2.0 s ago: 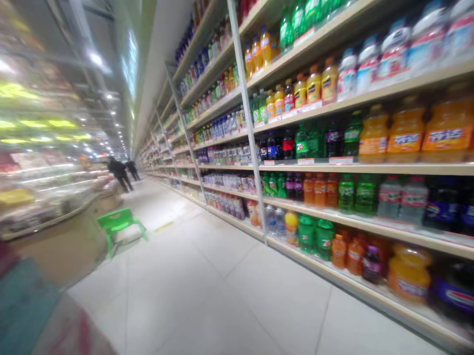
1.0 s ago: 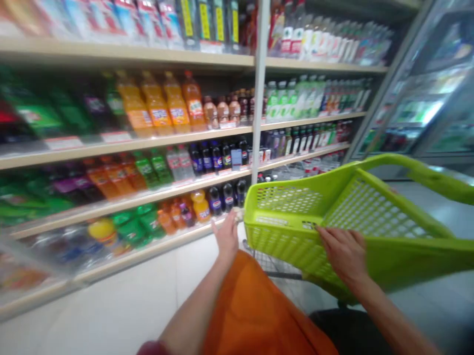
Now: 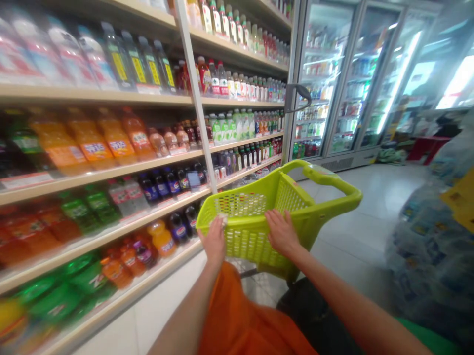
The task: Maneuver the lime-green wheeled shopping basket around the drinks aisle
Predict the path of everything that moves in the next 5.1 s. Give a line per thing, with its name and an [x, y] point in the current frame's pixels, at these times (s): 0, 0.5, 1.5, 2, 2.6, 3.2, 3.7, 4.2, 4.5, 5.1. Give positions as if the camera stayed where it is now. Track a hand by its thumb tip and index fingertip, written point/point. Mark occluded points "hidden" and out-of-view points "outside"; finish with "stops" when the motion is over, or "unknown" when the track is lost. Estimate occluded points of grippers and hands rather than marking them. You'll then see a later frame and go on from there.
lime-green wheeled shopping basket: [270, 212] [265, 209] [271, 208] [267, 210] [267, 211] [267, 213] [267, 214] [265, 215] [262, 218] [266, 218]
small white wiping cloth: [222, 219] [248, 225] [295, 204] [321, 199] [319, 201] [284, 215] [238, 227] [209, 251] [212, 235] [232, 229]
left hand: [223, 228]/[226, 217] [247, 236]/[245, 215] [245, 232]/[243, 216] [236, 231]/[236, 216] [281, 252]/[286, 230] [263, 252]/[266, 229] [229, 269]/[232, 244] [195, 272]/[195, 249] [201, 269]/[199, 245] [225, 262]/[224, 236]
right hand: [271, 230]/[264, 215] [249, 232]/[245, 216] [301, 215]/[295, 203] [334, 203]/[326, 193] [326, 210]/[323, 199] [294, 223]/[286, 213] [247, 236]/[237, 229] [209, 262]/[205, 259] [218, 244]/[208, 239] [239, 239]/[229, 231]

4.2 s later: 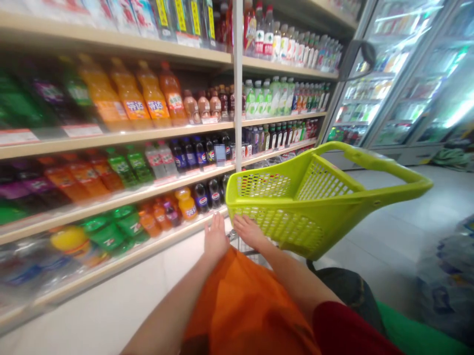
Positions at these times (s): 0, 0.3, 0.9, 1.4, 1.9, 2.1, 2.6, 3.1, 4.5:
lime-green wheeled shopping basket: [300, 197] [300, 198] [304, 199] [305, 194] [304, 194] [304, 194] [305, 195] [307, 194] [315, 204]
small white wiping cloth: [236, 221] [242, 206] [265, 205] [280, 206] [296, 208] [302, 208] [339, 197] [377, 193] [387, 188]
left hand: [224, 237]/[224, 216] [230, 235]/[228, 214] [254, 233]/[255, 210] [265, 230]/[268, 207] [282, 227]/[286, 205] [291, 227]/[298, 204] [321, 227]/[330, 203] [333, 229]/[345, 206] [284, 222]/[283, 201]
right hand: [236, 231]/[231, 227] [248, 216]/[239, 210] [271, 215]/[262, 206] [288, 218]/[278, 208] [306, 222]/[297, 209] [309, 221]/[299, 209] [346, 211]/[340, 199] [387, 210]/[383, 194] [392, 189]/[390, 184]

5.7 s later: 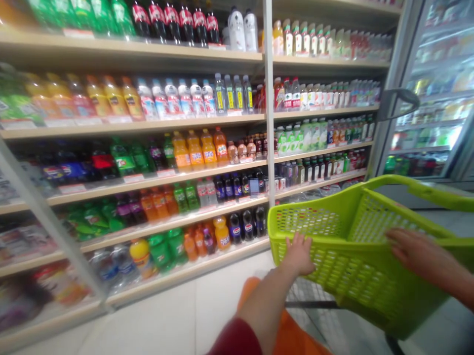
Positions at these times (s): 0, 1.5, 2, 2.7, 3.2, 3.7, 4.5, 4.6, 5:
lime-green wheeled shopping basket: [359, 247] [371, 250] [380, 256] [369, 245] [372, 246] [379, 249] [376, 251] [375, 249] [363, 244]
small white wiping cloth: hidden outside [468, 244] [369, 239] [362, 238] [337, 243] [291, 238] [284, 236] [278, 233]
left hand: [315, 268]/[311, 237] [287, 256]/[292, 232] [297, 265]/[304, 237] [294, 263]/[301, 236] [290, 262]/[294, 236] [290, 262]/[289, 236] [287, 244]/[294, 234] [281, 243]/[286, 232] [275, 241]/[280, 231]
right hand: [390, 238]/[388, 237] outside [473, 255]/[467, 243] [377, 253]/[366, 239] [371, 258]/[358, 241] [347, 257]/[335, 239] [339, 259]/[334, 242] [335, 258]/[332, 241] [335, 260]/[326, 240]

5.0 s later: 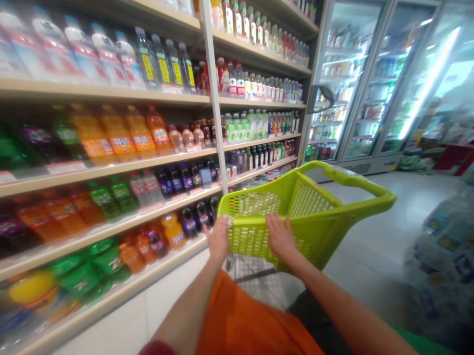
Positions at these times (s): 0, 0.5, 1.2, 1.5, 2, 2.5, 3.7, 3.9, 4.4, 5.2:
small white wiping cloth: [227, 221] [234, 218] [249, 219] [252, 217] [261, 217] [256, 217] [325, 207] [354, 200] [351, 200] [317, 209]
left hand: [225, 229]/[229, 218] [230, 228]/[236, 217] [245, 225]/[249, 214] [251, 224]/[254, 213] [259, 224]/[262, 212] [248, 239]/[249, 219] [246, 238]/[249, 218] [246, 238]/[249, 218] [240, 239]/[242, 220] [238, 245]/[239, 223]
right hand: [273, 233]/[266, 218] [282, 229]/[278, 214] [282, 232]/[279, 216] [280, 231]/[277, 215] [274, 232]/[273, 213] [255, 225]/[253, 218] [333, 216]/[325, 207] [361, 208]/[355, 198] [354, 210]/[348, 199] [322, 217]/[315, 207]

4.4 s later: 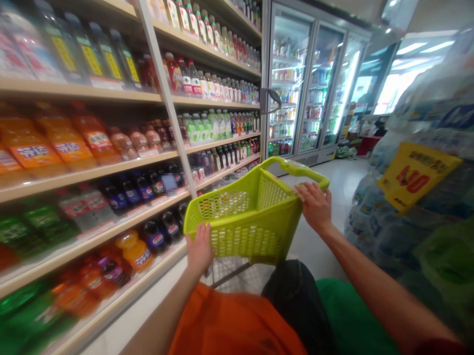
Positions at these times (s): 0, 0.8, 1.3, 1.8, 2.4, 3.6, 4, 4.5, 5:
small white wiping cloth: [298, 189] [275, 201] [251, 209] [243, 213] [219, 218] [239, 218] [259, 211] [246, 229] [266, 230]
left hand: [209, 245]/[209, 225] [207, 252]/[206, 229] [206, 252]/[202, 229] [201, 254]/[198, 230] [200, 252]/[202, 230] [206, 235]/[207, 237] [228, 239]/[229, 236] [239, 240]/[237, 234] [239, 243]/[235, 225]
right hand: [301, 198]/[296, 189] [279, 208]/[273, 200] [259, 216]/[252, 208] [252, 218]/[243, 210] [228, 224]/[218, 214] [247, 222]/[238, 217] [265, 214]/[256, 208] [256, 234]/[248, 226] [270, 233]/[263, 226]

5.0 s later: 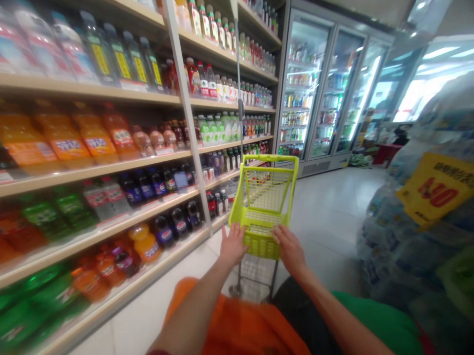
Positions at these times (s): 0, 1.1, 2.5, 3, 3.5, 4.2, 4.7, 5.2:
small white wiping cloth: [276, 234] [263, 233] [281, 232] [252, 231] [255, 234] [256, 229] [257, 223] [254, 224]
left hand: [248, 244]/[244, 226] [256, 248]/[269, 238] [239, 249]/[244, 228] [239, 245]/[243, 228] [251, 240]/[253, 225] [253, 228]/[255, 218] [258, 224]/[255, 216] [252, 228]/[256, 220]
right hand: [280, 237]/[273, 229] [261, 238]/[261, 226] [284, 237]/[279, 227] [255, 235]/[249, 225] [262, 241]/[260, 223] [288, 248]/[282, 227] [286, 246]/[280, 228] [287, 245]/[283, 225]

